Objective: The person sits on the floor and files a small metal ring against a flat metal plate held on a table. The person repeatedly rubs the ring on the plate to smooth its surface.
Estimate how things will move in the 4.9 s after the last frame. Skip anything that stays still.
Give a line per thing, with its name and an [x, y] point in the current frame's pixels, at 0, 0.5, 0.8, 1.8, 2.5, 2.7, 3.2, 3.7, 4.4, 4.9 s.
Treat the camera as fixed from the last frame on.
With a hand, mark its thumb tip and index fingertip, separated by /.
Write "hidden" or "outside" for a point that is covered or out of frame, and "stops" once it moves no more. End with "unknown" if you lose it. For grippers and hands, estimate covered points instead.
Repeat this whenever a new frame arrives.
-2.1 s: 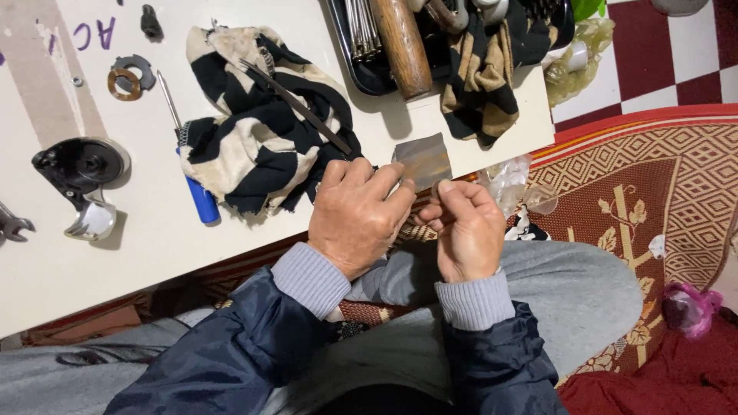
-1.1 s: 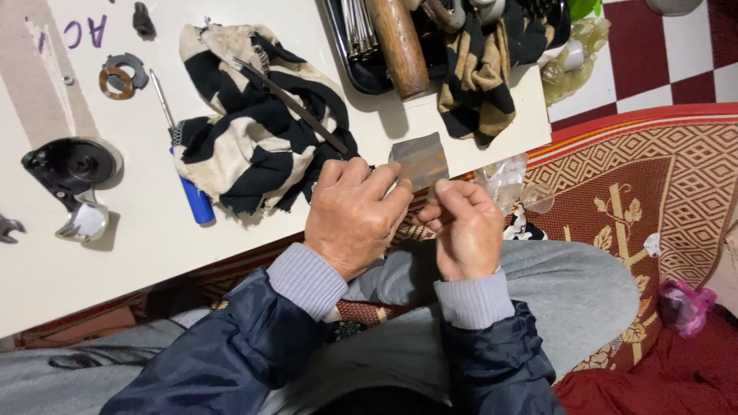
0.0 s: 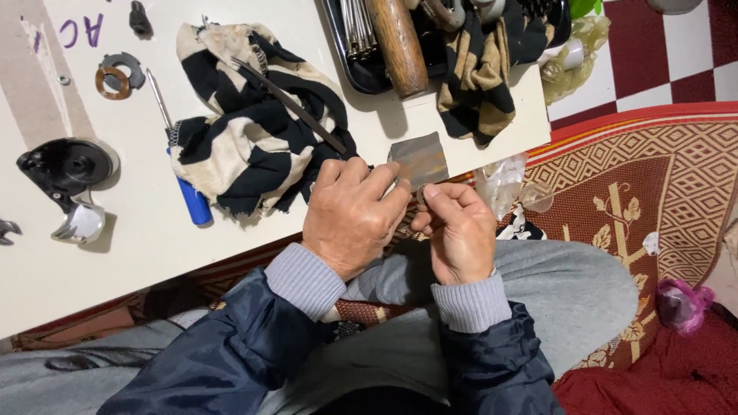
small metal ring washer: [424, 194] [434, 195] [433, 197] [433, 197] [424, 195] [432, 190] [430, 191] [423, 194] [438, 187] [440, 186]
right hand: [435, 187]/[438, 192] [423, 200]/[433, 197] [424, 199]/[432, 198] [441, 193]/[445, 198] [435, 189]/[439, 196] [438, 188]/[441, 194] [433, 191]/[437, 197] [434, 188]/[437, 196] [446, 184]/[449, 191] [446, 184]/[450, 191]

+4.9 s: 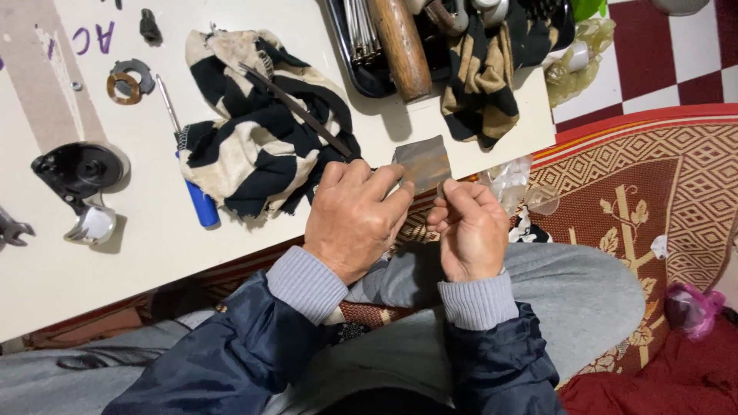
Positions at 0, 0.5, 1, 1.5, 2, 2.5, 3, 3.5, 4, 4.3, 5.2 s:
small metal ring washer: [444, 188] [455, 188] [439, 190] [439, 192] [448, 191] [445, 192] [439, 192] [438, 192] [441, 189] [441, 190] [425, 197]
right hand: [451, 186]/[454, 193] [461, 189]/[467, 192] [427, 196]/[438, 193] [426, 197]/[436, 196] [455, 189]/[463, 189] [452, 189]/[460, 188] [449, 187]/[452, 192] [445, 187]/[449, 192] [444, 187]/[449, 192] [444, 188]/[449, 193] [436, 190]/[442, 196]

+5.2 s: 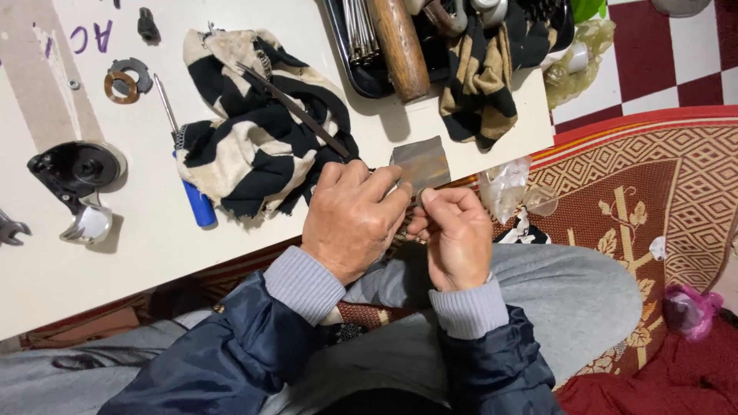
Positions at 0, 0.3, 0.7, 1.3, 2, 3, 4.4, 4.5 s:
small metal ring washer: [423, 197] [428, 195] [439, 192] [438, 191] [438, 191] [435, 192] [443, 190] [441, 191]
right hand: [435, 191]/[441, 196] [440, 189]/[445, 195] [446, 187]/[451, 194] [449, 185]/[454, 192] stops

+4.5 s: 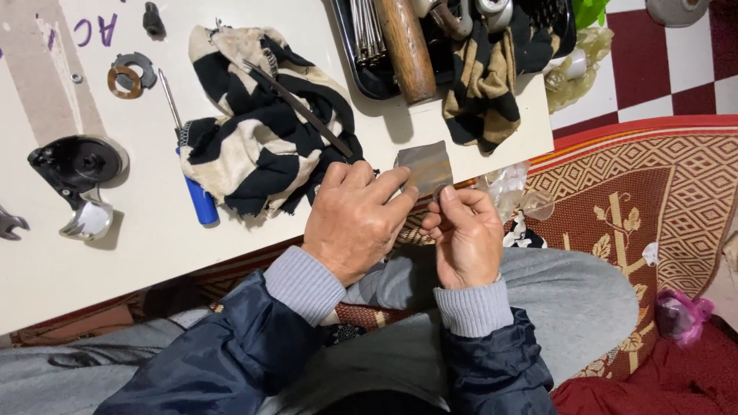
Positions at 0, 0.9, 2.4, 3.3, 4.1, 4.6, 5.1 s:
right hand: [453, 190]/[455, 200] [448, 192]/[453, 202] [449, 191]/[453, 202] [424, 204]/[434, 200] [445, 196]/[453, 195] [453, 190]/[456, 197] [454, 191]/[456, 200]

